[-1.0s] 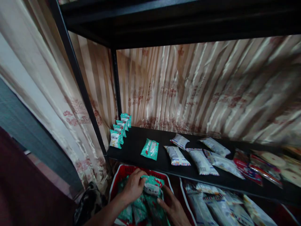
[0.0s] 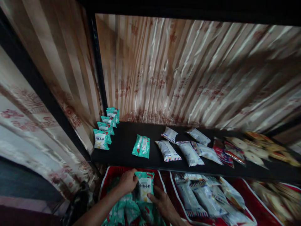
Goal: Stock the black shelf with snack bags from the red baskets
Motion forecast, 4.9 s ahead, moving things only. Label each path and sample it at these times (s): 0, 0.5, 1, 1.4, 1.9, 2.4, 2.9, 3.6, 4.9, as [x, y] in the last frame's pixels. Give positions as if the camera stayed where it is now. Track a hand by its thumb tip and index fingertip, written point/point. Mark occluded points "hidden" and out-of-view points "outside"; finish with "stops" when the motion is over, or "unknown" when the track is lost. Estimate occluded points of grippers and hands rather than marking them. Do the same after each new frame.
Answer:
teal snack bag: [142, 146] [142, 147] [141, 145] [136, 133] [128, 119] [124, 118] [123, 117] [123, 116] [123, 114]
left hand: [135, 178]/[138, 176] [135, 158]/[139, 152] [132, 148]/[135, 150] [127, 129]/[129, 129] [127, 131]/[127, 126] [125, 129]/[123, 124] [124, 129]/[123, 124] [125, 128]/[123, 124] [131, 190]/[135, 181]
right hand: [149, 193]/[147, 187] [151, 204]/[145, 189] [148, 151]/[143, 144] [138, 135]/[137, 135] [130, 121]/[129, 122] [126, 120]/[126, 120] [124, 121]/[125, 119] [124, 122]/[126, 119] [152, 196]/[149, 181]

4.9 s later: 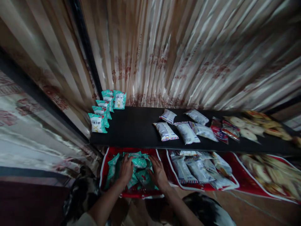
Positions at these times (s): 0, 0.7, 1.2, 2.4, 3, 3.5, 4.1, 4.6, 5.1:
teal snack bag: [140, 162] [137, 150] [133, 122] [119, 103] stops
teal snack bag: hidden hidden hidden hidden hidden hidden [142, 176] [140, 164] [132, 148]
left hand: [130, 166]/[134, 158] [126, 148]/[133, 143] [126, 130]/[123, 124] [120, 114]/[119, 109] [122, 118]/[123, 113] [125, 154]/[131, 149] [138, 181]/[140, 170] [132, 163]/[130, 153] [133, 159]/[125, 145]
right hand: [150, 169]/[147, 158] [139, 157]/[139, 143] [135, 126]/[135, 124] [122, 108]/[123, 105] [125, 109]/[128, 107] [134, 136]/[133, 132] [144, 178]/[144, 170] [141, 159]/[144, 160] [135, 141]/[136, 144]

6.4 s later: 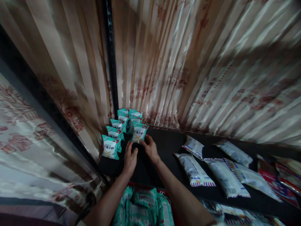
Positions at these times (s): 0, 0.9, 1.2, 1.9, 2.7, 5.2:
teal snack bag: [139, 133] [134, 129] stops
teal snack bag: hidden hidden hidden [144, 220] outside [132, 140]
left hand: [135, 149]/[133, 142] [135, 145]/[133, 137] [137, 147]/[134, 139] outside/[136, 209] outside/[140, 209] [131, 157]/[129, 146]
right hand: [141, 140]/[142, 136] [136, 137]/[137, 132] [139, 140]/[141, 135] [155, 212]/[147, 199] outside [133, 146]/[137, 139]

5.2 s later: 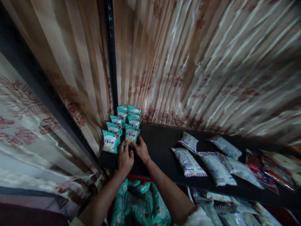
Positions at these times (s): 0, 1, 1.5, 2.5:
teal snack bag: hidden [136, 204] [141, 177] [137, 177]
left hand: [130, 151]/[128, 141] [128, 209]/[134, 199] [135, 192]/[134, 181] [133, 178]/[140, 171]
right hand: [133, 141]/[136, 134] [145, 224]/[139, 200] [153, 197]/[144, 186] [138, 182]/[135, 167]

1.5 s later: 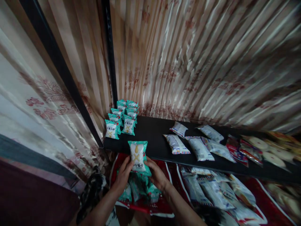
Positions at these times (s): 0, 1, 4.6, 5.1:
teal snack bag: [138, 157] [133, 154] [127, 133] [127, 133]
left hand: [132, 161]/[132, 156] [130, 150]/[136, 146] [149, 204]/[149, 202] [152, 215]/[152, 214]
right hand: [145, 162]/[139, 157] [134, 155]/[132, 145] [149, 198]/[146, 188] [155, 198]/[152, 200]

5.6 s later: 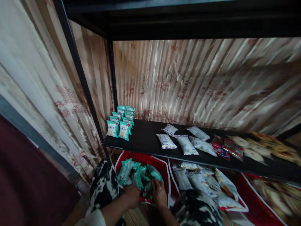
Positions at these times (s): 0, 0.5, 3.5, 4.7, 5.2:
teal snack bag: [149, 188] [151, 190] hidden [146, 130] [145, 116]
right hand: [154, 184]/[151, 184] [161, 187]/[158, 187] unknown

